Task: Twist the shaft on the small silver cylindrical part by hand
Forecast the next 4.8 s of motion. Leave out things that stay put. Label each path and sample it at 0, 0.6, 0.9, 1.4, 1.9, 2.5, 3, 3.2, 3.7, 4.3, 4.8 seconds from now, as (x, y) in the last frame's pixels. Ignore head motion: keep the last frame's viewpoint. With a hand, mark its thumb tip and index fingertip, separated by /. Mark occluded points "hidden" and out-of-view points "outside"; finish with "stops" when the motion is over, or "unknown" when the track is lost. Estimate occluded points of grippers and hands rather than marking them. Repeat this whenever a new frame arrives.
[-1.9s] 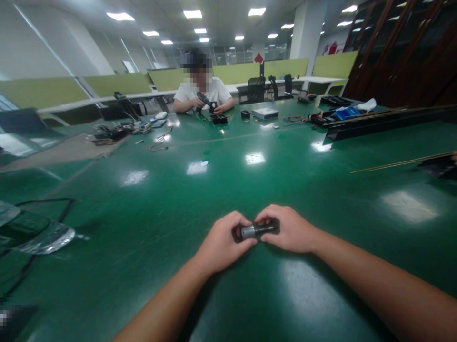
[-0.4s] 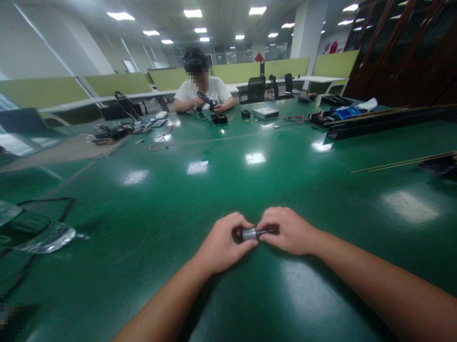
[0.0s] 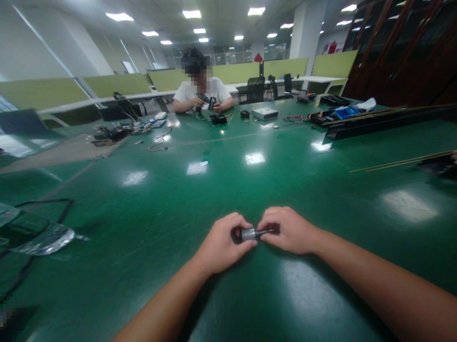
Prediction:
right hand: (264, 237)/(259, 234) (264, 238)/(261, 234) (264, 238)/(261, 234) (266, 237)/(264, 234) (269, 236)/(266, 235) (273, 234)/(271, 233) (275, 234)/(273, 231) (277, 232)/(275, 231) (280, 232)/(276, 229) (260, 235)/(256, 232) (258, 236)/(254, 234)

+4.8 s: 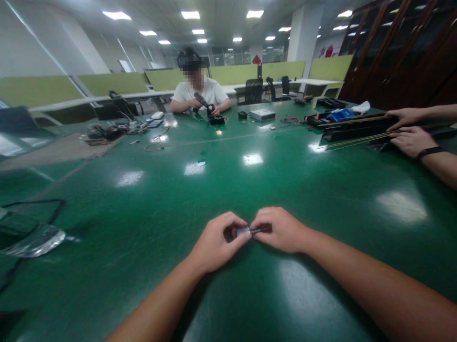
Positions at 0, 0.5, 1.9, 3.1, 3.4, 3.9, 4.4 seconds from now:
left hand: (250, 235)/(248, 231) (249, 242)/(249, 233) stops
right hand: (255, 237)/(251, 234) (255, 238)/(250, 235) (257, 239)/(254, 236) (271, 236)/(267, 233) (274, 233)/(271, 231) (281, 231)/(278, 227) (259, 238)/(257, 235)

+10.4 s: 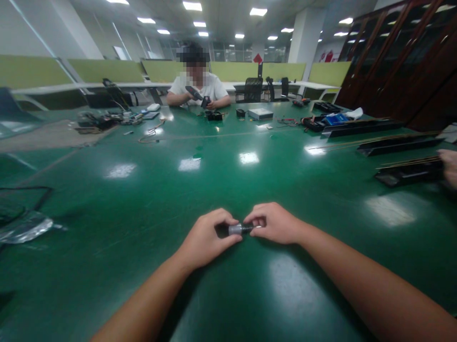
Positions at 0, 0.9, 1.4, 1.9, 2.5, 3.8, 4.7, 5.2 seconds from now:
right hand: (253, 233)/(245, 228) (246, 234)/(243, 230) (250, 234)/(247, 230) (255, 233)/(252, 230) (261, 232)/(259, 229) (245, 234)/(244, 231) (247, 234)/(246, 231) (251, 233)/(250, 231)

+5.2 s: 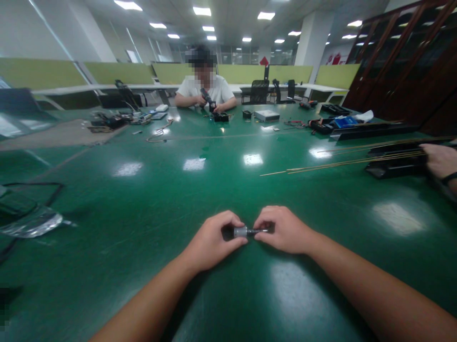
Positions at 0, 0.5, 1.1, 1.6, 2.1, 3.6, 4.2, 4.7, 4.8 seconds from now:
right hand: (257, 237)/(256, 234) (263, 237)/(261, 234) (268, 236)/(266, 233) (277, 233)/(275, 230) (271, 236)/(271, 233) (252, 239)/(250, 234) (253, 239)/(255, 237) (257, 240)/(259, 237) (258, 240)/(260, 236)

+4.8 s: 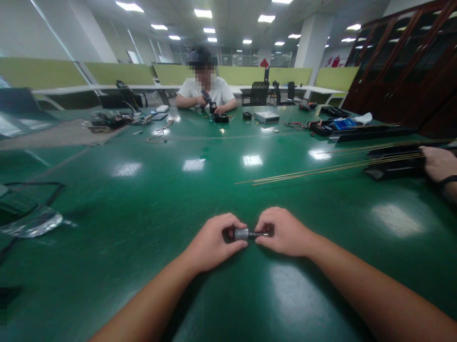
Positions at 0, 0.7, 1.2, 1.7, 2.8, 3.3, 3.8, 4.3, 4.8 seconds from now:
right hand: (258, 240)/(260, 237) (267, 240)/(267, 236) (274, 240)/(273, 234) (264, 239)/(264, 234) (253, 240)/(251, 235) (255, 240)/(254, 235) (256, 239)/(255, 235) (259, 238)/(258, 235) (261, 237)/(260, 234)

